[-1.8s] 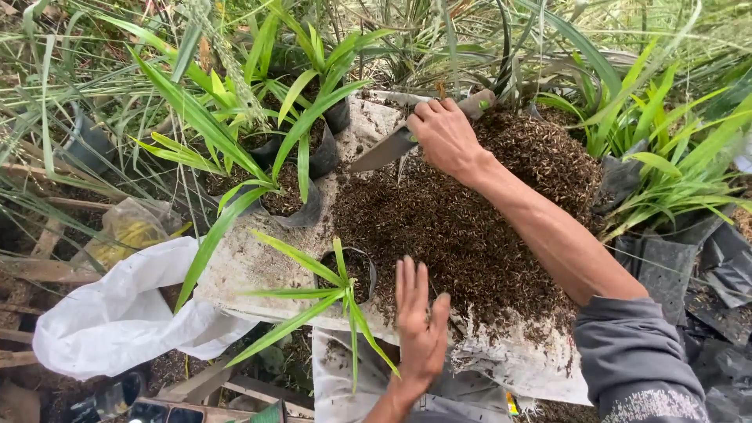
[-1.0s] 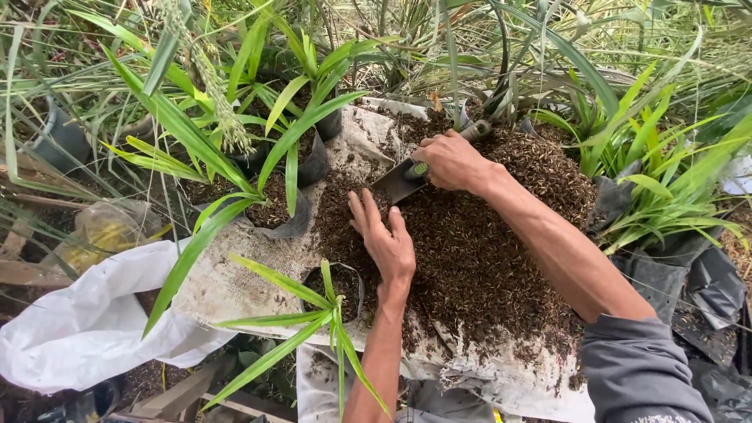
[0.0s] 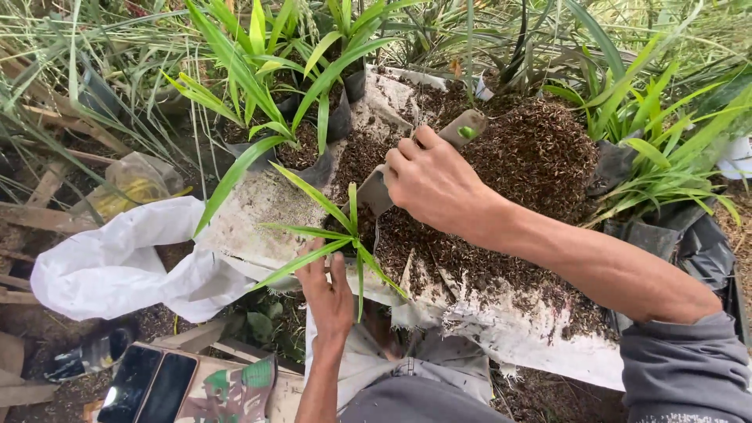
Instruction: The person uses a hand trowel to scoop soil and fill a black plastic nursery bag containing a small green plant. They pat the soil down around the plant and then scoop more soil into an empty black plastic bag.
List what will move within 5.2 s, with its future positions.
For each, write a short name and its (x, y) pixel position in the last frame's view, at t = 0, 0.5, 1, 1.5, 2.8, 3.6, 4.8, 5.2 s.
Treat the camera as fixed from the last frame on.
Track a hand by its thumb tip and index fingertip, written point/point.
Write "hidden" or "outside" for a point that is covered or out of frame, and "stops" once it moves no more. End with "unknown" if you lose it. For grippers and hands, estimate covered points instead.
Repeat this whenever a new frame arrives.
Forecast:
metal hand trowel with grey and green handle: (402, 174) (414, 153) (427, 177) (404, 188) (358, 186) (364, 178) (371, 215) (372, 179)
left hand: (334, 250)/(319, 231) (333, 245)/(335, 243) (350, 241)/(347, 242) (342, 226)/(340, 230) (333, 222)/(328, 227) stops
right hand: (410, 181)/(401, 174) (443, 184)/(441, 158) (393, 209)/(388, 199) (375, 210)/(373, 202) (360, 205)/(358, 203) (361, 198)/(357, 201) (361, 230)/(361, 228) (362, 201)/(366, 196)

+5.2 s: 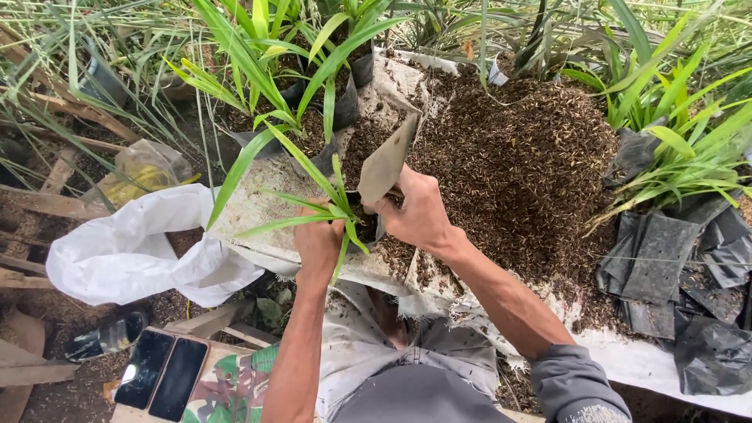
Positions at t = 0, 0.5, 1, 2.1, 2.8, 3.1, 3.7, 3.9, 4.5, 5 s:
metal hand trowel with grey and green handle: (382, 170) (358, 171) (380, 166) (395, 231) (436, 187) (428, 166) (454, 117) (425, 92) (428, 96) (438, 116)
left hand: (339, 214)/(332, 215) (345, 218)/(332, 209) (344, 217)/(333, 213) (324, 228)/(317, 203) (348, 220)/(325, 195) (350, 214)/(335, 189) (418, 299)/(424, 286) (436, 292)/(437, 273) (432, 247)/(411, 217) (416, 182)/(377, 174)
right hand: (372, 193)/(375, 188) (348, 188)/(350, 185) (368, 195)/(373, 184) (345, 242)/(348, 229) (392, 207)/(391, 201) (389, 187)/(390, 182) (476, 126)/(465, 108) (446, 89)/(436, 88) (447, 89)/(430, 89) (455, 107)/(449, 111)

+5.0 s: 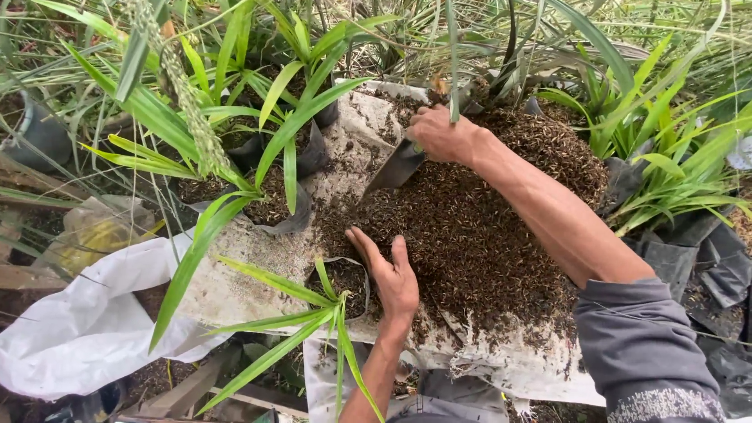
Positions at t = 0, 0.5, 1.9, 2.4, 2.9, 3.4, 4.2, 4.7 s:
metal hand trowel with grey and green handle: (411, 150) (432, 154) (408, 234) (442, 244) (393, 258) (388, 261) (416, 302) (394, 320)
left hand: (397, 238)/(353, 228) (424, 243)/(397, 211) (329, 305)/(331, 300) (343, 294)/(332, 288) (339, 292)/(332, 290) (338, 291)/(331, 291) (321, 299)/(330, 296) (331, 294)/(329, 300)
right hand: (428, 141)/(422, 144) (457, 155)/(441, 146) (452, 263)/(442, 237) (407, 285)/(400, 273) (357, 288)/(356, 286) (351, 284)/(353, 284) (363, 324)/(366, 308) (355, 326)/(357, 311)

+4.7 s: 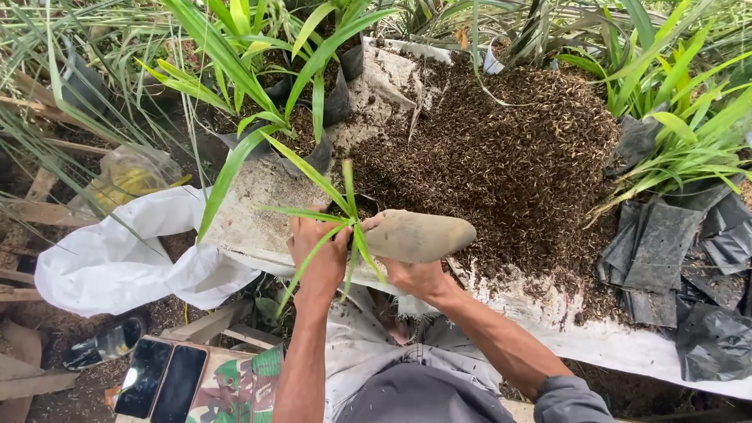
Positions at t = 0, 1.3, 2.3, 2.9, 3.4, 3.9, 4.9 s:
metal hand trowel with grey and green handle: (405, 236) (386, 174) (433, 305) (402, 255) (437, 274) (453, 289) (410, 237)
left hand: (347, 228)/(345, 235) (345, 223)/(347, 219) (340, 237)/(335, 224) (342, 240)/(340, 225) (349, 245)/(346, 226) (349, 265)/(329, 232) (366, 267)/(343, 248)
right hand: (370, 240)/(373, 225) (367, 199)/(375, 191) (442, 335)/(437, 336) (394, 273)/(395, 267) (442, 301)/(435, 286) (475, 313)/(461, 318) (428, 248)/(454, 268)

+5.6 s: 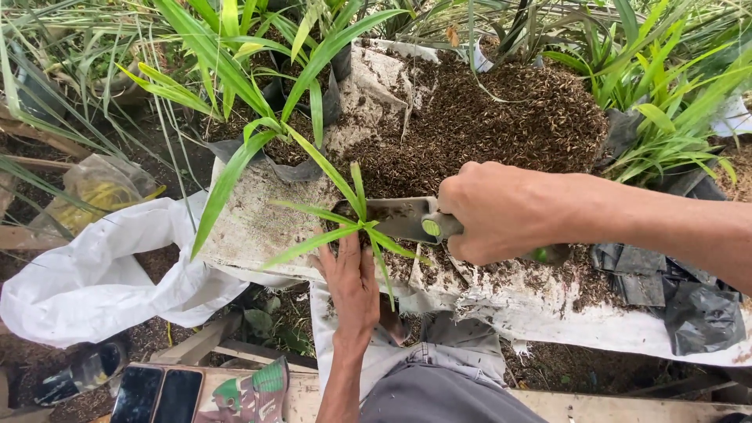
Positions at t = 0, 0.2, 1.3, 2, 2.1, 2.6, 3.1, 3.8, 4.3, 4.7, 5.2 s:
metal hand trowel with grey and green handle: (423, 223) (428, 206) (389, 159) (395, 172) (401, 155) (424, 147) (422, 217) (405, 234) (493, 214) (391, 167) (399, 157)
left hand: (370, 251)/(354, 222) (363, 253)/(350, 228) (352, 224)/(350, 227) (346, 224)/(346, 232) (346, 223)/(345, 230) (346, 224)/(346, 229) (349, 222)/(347, 224) (332, 246)/(331, 235) (340, 238)/(334, 229) (343, 225)/(339, 223) (344, 227)/(343, 224)
right hand: (462, 241)/(473, 247) (472, 228)/(483, 235) (365, 202)/(366, 186) (375, 216)/(381, 195) (372, 201)/(377, 184) (380, 195)/(383, 188) (379, 238)/(382, 240) (358, 252)/(375, 258) (423, 225)/(432, 222) (355, 207)/(358, 205) (371, 198)/(385, 194)

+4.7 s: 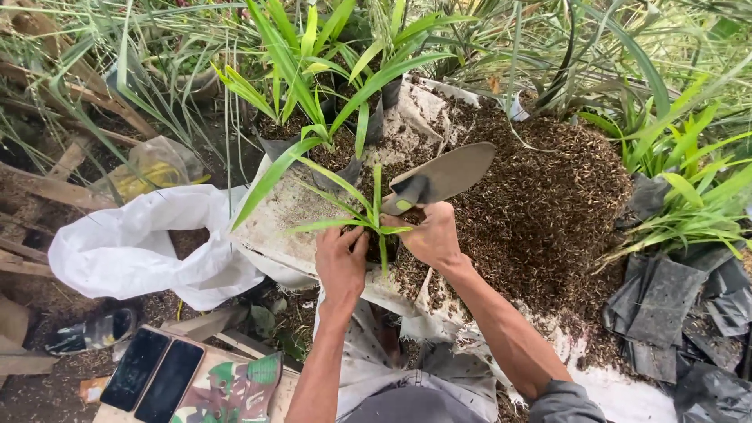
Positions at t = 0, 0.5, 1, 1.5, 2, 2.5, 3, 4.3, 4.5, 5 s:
metal hand trowel with grey and green handle: (421, 187) (429, 180) (411, 176) (425, 180) (467, 251) (427, 262) (431, 263) (476, 196) (504, 184) (466, 185)
left hand: (366, 235)/(363, 233) (366, 237)/(366, 235) (365, 235)/(364, 236) (369, 228)/(367, 232) (367, 234)/(366, 248) (365, 238)/(369, 241) (368, 238)/(359, 267) (369, 243)/(375, 229) (377, 255)/(378, 243) (371, 247)/(371, 240)
right hand: (381, 216)/(385, 215) (397, 211)/(410, 210) (385, 206)/(390, 203) (403, 211)/(412, 206) (472, 281)/(462, 291) (446, 271)/(420, 272) (433, 285)/(421, 291) (480, 235)/(477, 216) (456, 227)/(465, 211) (415, 211)/(425, 201)

